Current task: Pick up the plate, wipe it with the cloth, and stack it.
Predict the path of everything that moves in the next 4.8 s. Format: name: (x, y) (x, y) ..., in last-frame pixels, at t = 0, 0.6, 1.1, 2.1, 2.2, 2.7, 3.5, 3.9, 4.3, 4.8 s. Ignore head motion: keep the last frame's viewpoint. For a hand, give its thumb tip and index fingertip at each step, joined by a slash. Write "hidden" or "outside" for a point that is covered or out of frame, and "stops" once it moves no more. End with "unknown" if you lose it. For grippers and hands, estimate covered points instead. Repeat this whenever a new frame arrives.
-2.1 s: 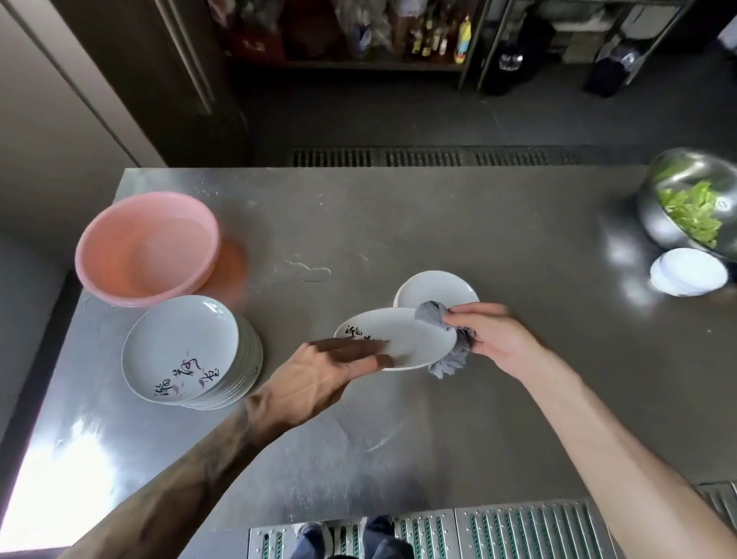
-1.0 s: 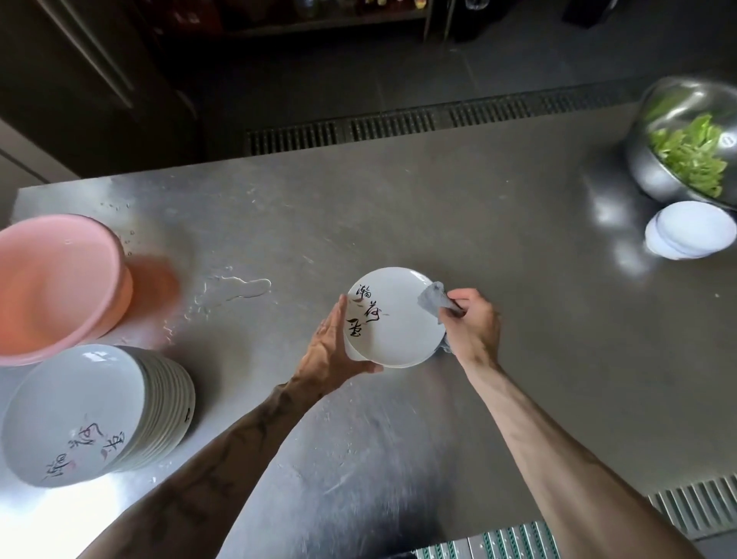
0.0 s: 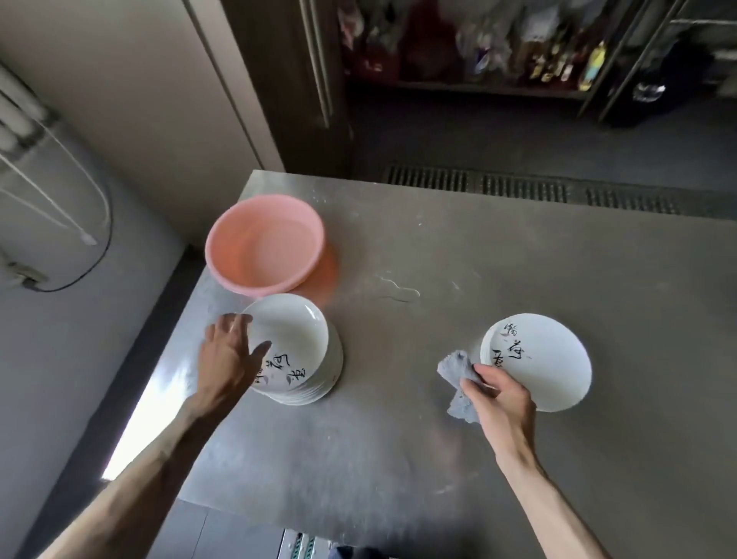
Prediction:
gray cloth: (459, 380) (437, 399) (464, 405) (407, 394) (387, 407) (386, 414) (381, 423) (379, 438) (416, 446) (407, 454)
white plate with black calligraphy: (283, 342) (272, 346) (387, 412) (412, 426) (415, 426) (415, 427) (415, 423) (417, 424) stops
left hand: (265, 353)/(248, 327) (219, 355)/(230, 338) (333, 410)/(352, 381) (403, 466)/(376, 388) stops
right hand: (466, 382)/(469, 369) (443, 403)/(444, 389) (471, 411)/(476, 394) (414, 410)/(414, 398) (387, 426)/(387, 414) (392, 429)/(392, 417) (388, 439)/(387, 434) (388, 453)/(387, 445) (424, 462)/(425, 453) (416, 474)/(415, 460)

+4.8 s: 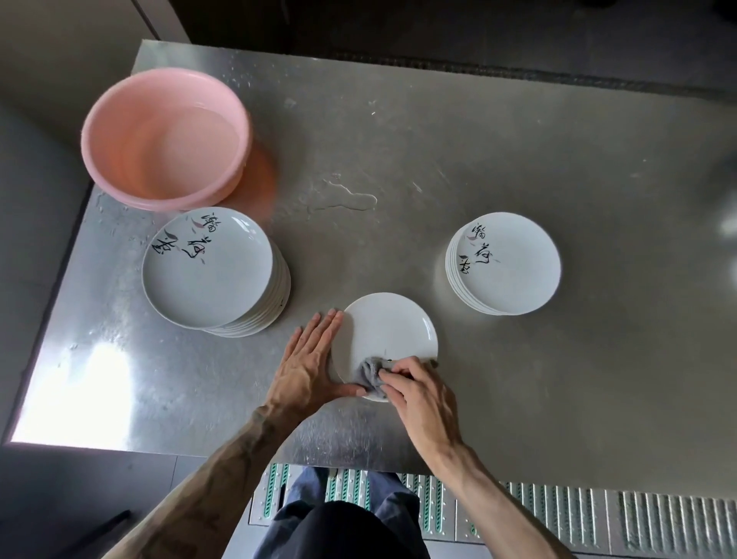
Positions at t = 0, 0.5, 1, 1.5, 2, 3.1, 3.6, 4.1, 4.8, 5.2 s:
gray cloth: (372, 373) (360, 326) (362, 313) (375, 369) (411, 340) (415, 282) (347, 293) (411, 242) (387, 270) (358, 307)
white plate with black calligraphy: (385, 347) (386, 345) (386, 345) (387, 344) (386, 344) (414, 344) (426, 344) (401, 339) (389, 325) (384, 319)
left hand: (369, 390)/(336, 311) (374, 389)/(339, 309) (375, 388)/(338, 310) (375, 392)/(339, 310) (376, 392)/(338, 312) (385, 350)/(386, 335) (385, 360)/(383, 340) (350, 356)/(354, 310) (337, 343)/(344, 302) (325, 339)/(336, 303)
right hand: (383, 392)/(381, 378) (371, 341)/(364, 329) (372, 326)/(367, 318) (381, 395)/(381, 378) (427, 355)/(422, 342) (438, 296)/(433, 281) (380, 305)/(367, 285) (440, 268)/(440, 232) (430, 300)/(420, 264) (399, 333)/(381, 297)

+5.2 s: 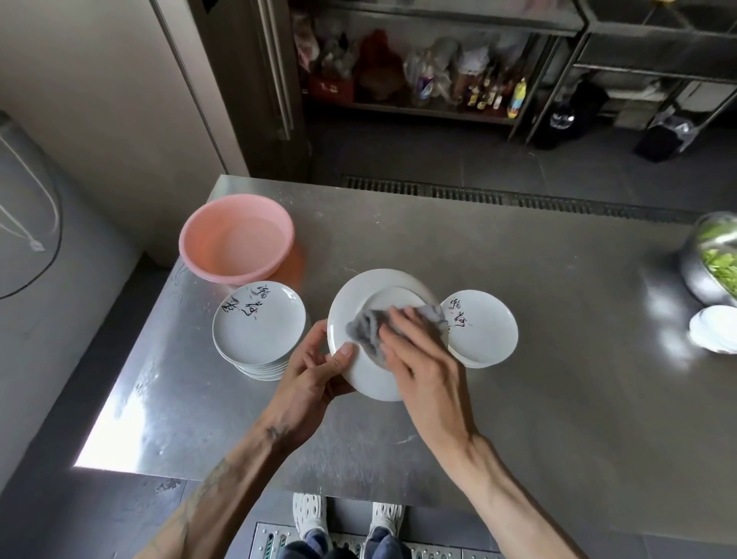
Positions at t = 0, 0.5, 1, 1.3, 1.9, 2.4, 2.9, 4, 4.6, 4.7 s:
gray cloth: (372, 328) (384, 285) (409, 311) (390, 306) (383, 323) (370, 333) (393, 273) (485, 332) (515, 327) (515, 325)
white plate with black calligraphy: (387, 334) (386, 342) (390, 336) (396, 320) (375, 309) (374, 297) (390, 330) (446, 343) (476, 331) (478, 329)
left hand: (354, 343)/(359, 327) (351, 349)/(357, 327) (362, 344)/(365, 327) (369, 329)/(371, 315) (348, 324)/(354, 305) (348, 318)/(353, 299) (356, 338)/(364, 321) (422, 353)/(437, 342) (452, 355)/(440, 308) (455, 359)/(445, 306)
right hand: (395, 345)/(385, 322) (409, 294)/(399, 275) (426, 330)/(422, 310) (409, 324)/(401, 305) (406, 342)/(404, 323) (391, 350)/(385, 330) (419, 283)/(407, 267) (489, 322)/(491, 316) (525, 337)/(527, 321) (526, 339)/(526, 322)

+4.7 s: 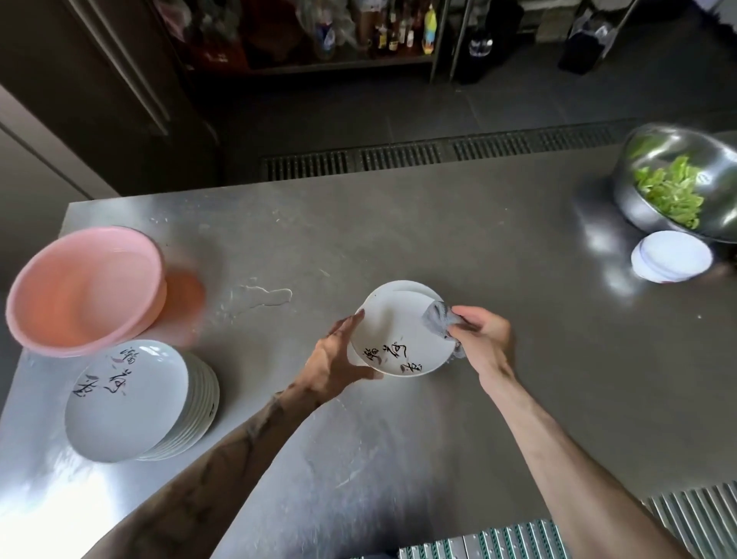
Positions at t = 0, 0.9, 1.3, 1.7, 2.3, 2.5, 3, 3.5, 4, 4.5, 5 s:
gray cloth: (441, 320) (466, 321) (370, 357) (313, 387) (302, 391) (304, 401) (326, 416) (313, 409) (280, 407) (289, 416) (276, 423)
white plate with black calligraphy: (127, 400) (127, 400) (127, 400) (138, 397) (205, 418) (281, 428) (309, 439) (310, 437) (310, 431) stops
left hand: (377, 382)/(358, 316) (382, 373)/(366, 309) (144, 407)/(135, 383) (89, 424)/(82, 402) (136, 440)/(151, 409) (217, 441)/(236, 411) (295, 485)/(263, 414) (293, 497)/(257, 417) (299, 479)/(260, 411) stops
right hand: (455, 334)/(452, 313) (475, 331)/(477, 308) (380, 360)/(377, 342) (326, 390)/(316, 370) (318, 394)/(304, 377) (319, 405)/(312, 381) (342, 429)/(331, 407) (327, 427)/(323, 405) (288, 425)/(287, 406) (300, 426)/(298, 419) (283, 429)/(281, 427)

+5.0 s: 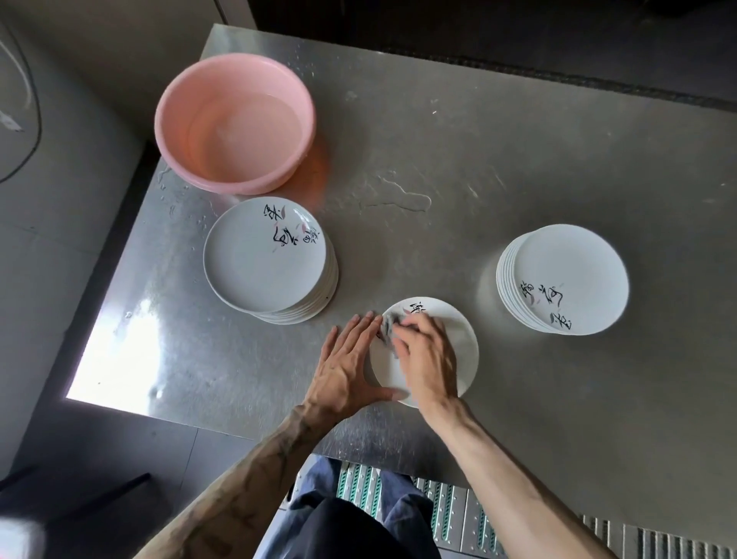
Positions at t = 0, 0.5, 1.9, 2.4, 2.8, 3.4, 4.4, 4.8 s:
gray cloth: (393, 331) (376, 361) (411, 346) (437, 342) (454, 345) (412, 380) (430, 384) (488, 346)
white plate with black calligraphy: (424, 352) (425, 350) (431, 354) (431, 351) (434, 350) (435, 349) stops
left hand: (406, 395)/(375, 316) (404, 392)/(377, 314) (411, 395)/(383, 315) (411, 393)/(382, 315) (415, 392)/(384, 314) (415, 394)/(384, 314) (419, 395)/(390, 316) (424, 401)/(404, 327)
right hand: (399, 340)/(396, 337) (392, 373)/(383, 365) (418, 352)/(411, 345) (442, 355)/(440, 344) (467, 358)/(458, 350) (423, 388)/(416, 377) (438, 397)/(434, 385) (498, 360)/(497, 349)

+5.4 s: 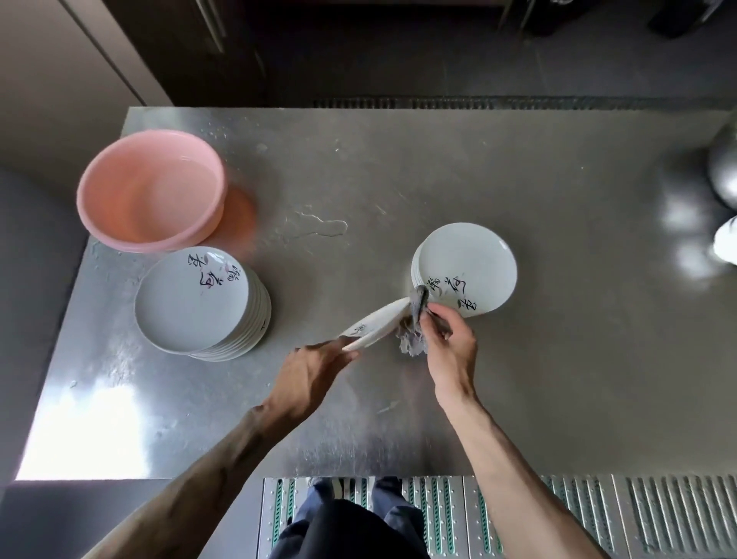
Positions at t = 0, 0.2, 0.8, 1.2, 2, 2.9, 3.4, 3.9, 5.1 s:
gray cloth: (413, 323) (396, 289) (299, 315) (305, 296) (336, 272) (273, 285) (306, 329) (337, 283) (321, 302)
white plate with black calligraphy: (375, 325) (367, 331) (355, 336) (345, 345) (330, 337) (330, 330) (317, 310) (317, 306) (301, 266)
left hand: (359, 350)/(355, 349) (345, 338)/(352, 328) (326, 350)/(327, 313) (311, 359)/(314, 311) (293, 353)/(298, 308) (295, 344)/(300, 299) (278, 330)/(280, 287) (278, 327)/(280, 283) (281, 294)/(274, 257)
right hand: (423, 317)/(425, 306) (405, 292)/(402, 282) (317, 324)/(295, 311) (335, 299)/(321, 281) (359, 278)/(350, 259) (301, 285)/(284, 271) (331, 344)/(314, 323) (363, 297)/(347, 277) (343, 324)/(338, 303)

